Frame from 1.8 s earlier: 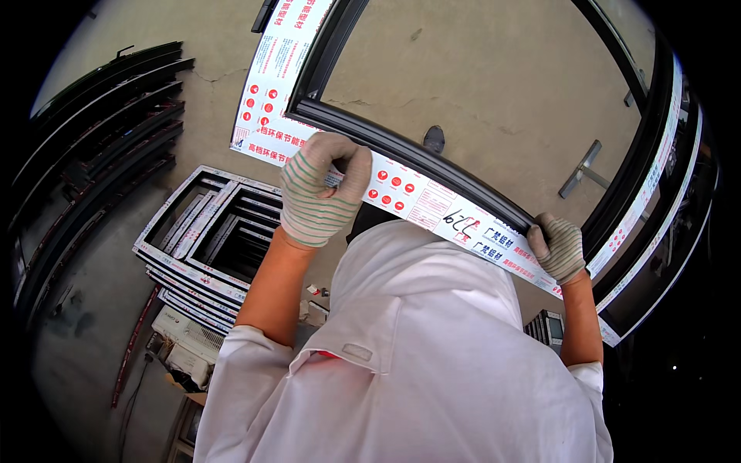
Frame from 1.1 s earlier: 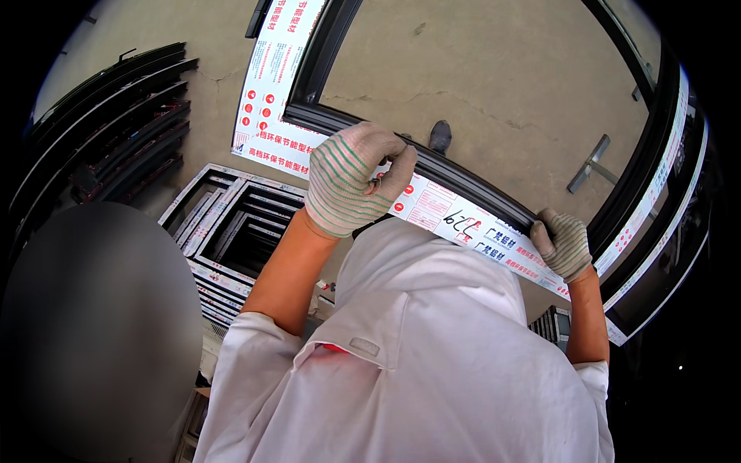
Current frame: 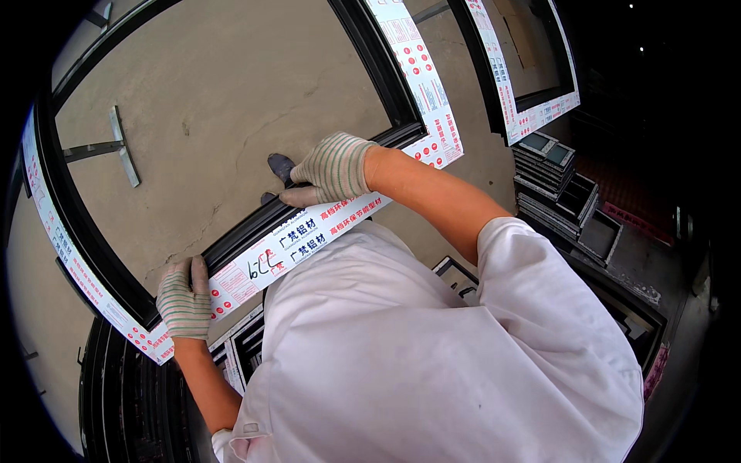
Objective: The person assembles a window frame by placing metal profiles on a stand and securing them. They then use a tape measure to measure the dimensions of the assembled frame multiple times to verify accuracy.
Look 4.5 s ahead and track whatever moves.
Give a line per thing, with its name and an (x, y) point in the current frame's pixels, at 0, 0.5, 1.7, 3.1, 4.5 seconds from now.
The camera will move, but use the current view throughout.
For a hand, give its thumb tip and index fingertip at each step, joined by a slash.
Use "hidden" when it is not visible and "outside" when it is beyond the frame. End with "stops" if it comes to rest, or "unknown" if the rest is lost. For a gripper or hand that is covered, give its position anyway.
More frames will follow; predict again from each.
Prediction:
metal window frame with white printed film: (226, 145) (231, 125) (224, 113) (214, 122) (179, 163)
left hand: (197, 262)/(193, 261) (194, 265)/(192, 262) (241, 283)/(217, 230) (245, 290)/(213, 229) (270, 279)/(227, 229)
right hand: (289, 198)/(316, 187) (286, 202)/(311, 191) (289, 201)/(306, 189) (373, 152)/(367, 142) (352, 167)/(361, 151)

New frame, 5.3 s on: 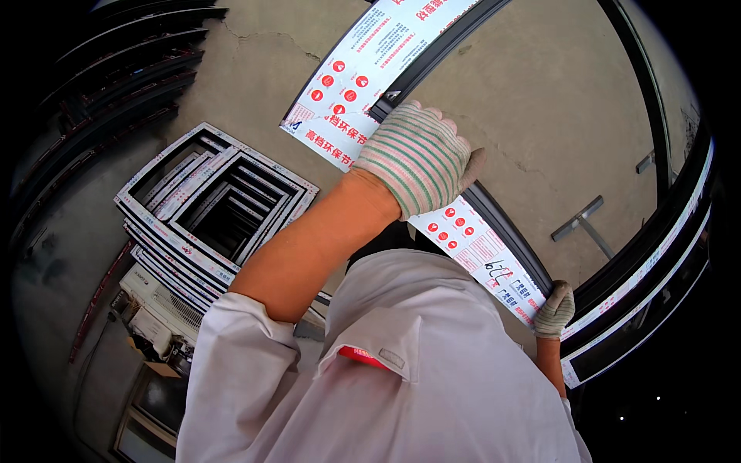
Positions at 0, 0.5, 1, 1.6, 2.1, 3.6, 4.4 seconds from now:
metal window frame with white printed film: (521, 127) (523, 130) (516, 136) (585, 181) (615, 219) (686, 185) (682, 224)
left hand: (474, 159)/(443, 154) (471, 165)/(454, 155) (456, 160)/(442, 155) (440, 116)/(405, 121) (540, 237)/(514, 221) (549, 274)/(535, 257) (563, 282)/(547, 259)
right hand: (564, 284)/(551, 287) (567, 288)/(552, 292) (561, 290)/(548, 289) (549, 274)/(539, 280) (561, 282)/(545, 281) (548, 312)/(561, 306) (524, 337)/(535, 335)

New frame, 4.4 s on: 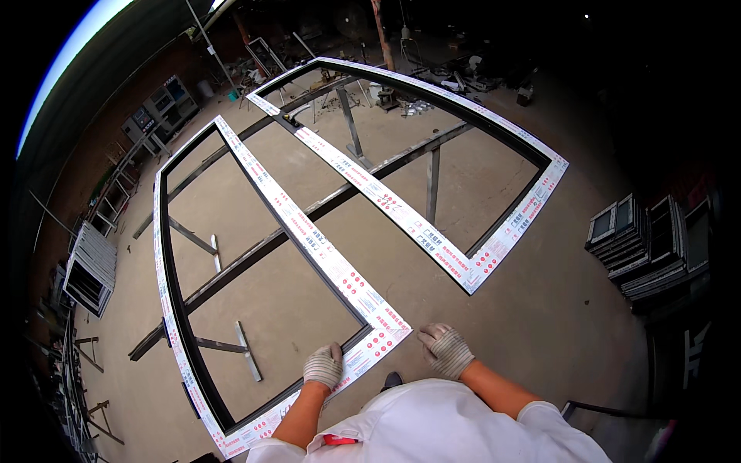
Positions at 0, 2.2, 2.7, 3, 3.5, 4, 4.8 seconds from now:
metal window frame with white printed film: (249, 266) (193, 211) stops
left hand: (337, 344)/(335, 354) (627, 82)/(622, 74) (593, 57)/(589, 53) (580, 46)/(577, 43) (526, 52)/(527, 52) (499, 106)/(498, 111) (401, 98)/(396, 102)
right hand: (428, 348)/(423, 336) (623, 239)/(621, 242) (607, 206)/(606, 211) (605, 192)/(604, 196) (573, 150)/(573, 152) (522, 108)/(524, 111) (484, 100)/(486, 102)

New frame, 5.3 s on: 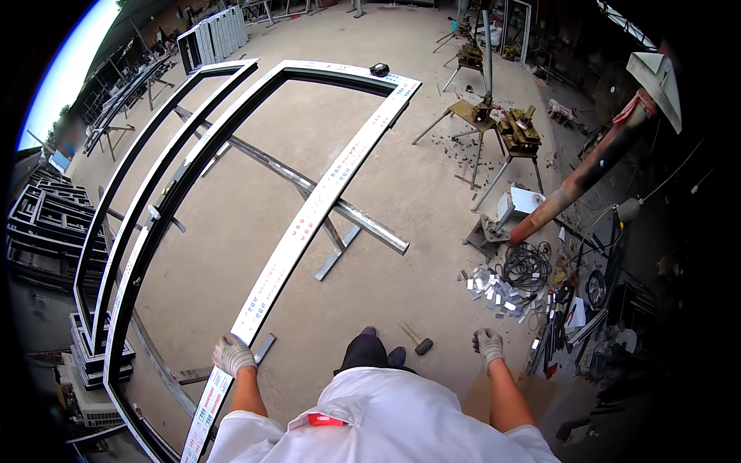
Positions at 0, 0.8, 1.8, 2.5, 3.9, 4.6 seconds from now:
black tape measure with green blade: (379, 69) (379, 69) (379, 69) (381, 77) (381, 112) (398, 63)
left hand: (228, 334)/(228, 341) (239, 315)/(240, 326) (307, 212)/(309, 222) (318, 204)/(316, 207) (376, 128)/(373, 137) (268, 242)/(276, 242)
right hand: (480, 331)/(475, 336) (481, 228)/(484, 233) (402, 83)/(401, 72) (384, 85)/(370, 72) (387, 115)/(371, 120) (405, 84)/(406, 85)

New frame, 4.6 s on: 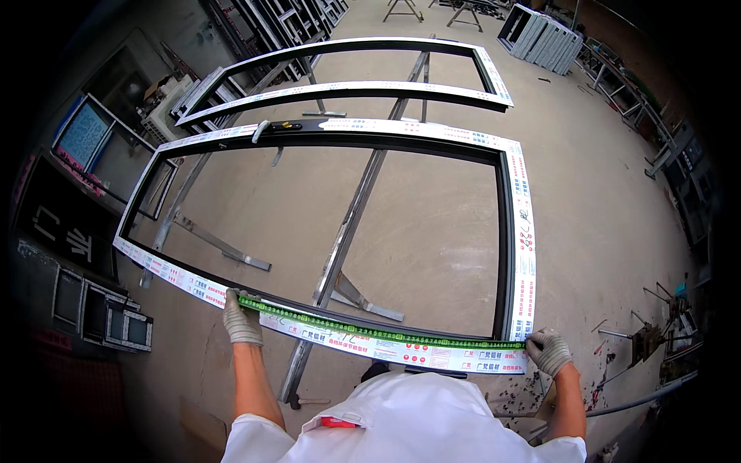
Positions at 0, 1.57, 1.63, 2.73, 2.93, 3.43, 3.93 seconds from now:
black tape measure with green blade: (533, 345) (475, 343) (470, 341) (510, 352) (496, 351) (481, 344) (477, 343)
left hand: (229, 287)/(238, 292) (282, 292)/(292, 297) (302, 296)/(313, 303) (236, 286)/(244, 288) (244, 287)/(254, 291) stops
right hand: (529, 345)/(530, 344) (476, 343)/(479, 339) (468, 342)/(471, 338) (514, 354)/(518, 349) (500, 351)/(503, 346) (482, 346)/(486, 342) (480, 343)/(483, 339)

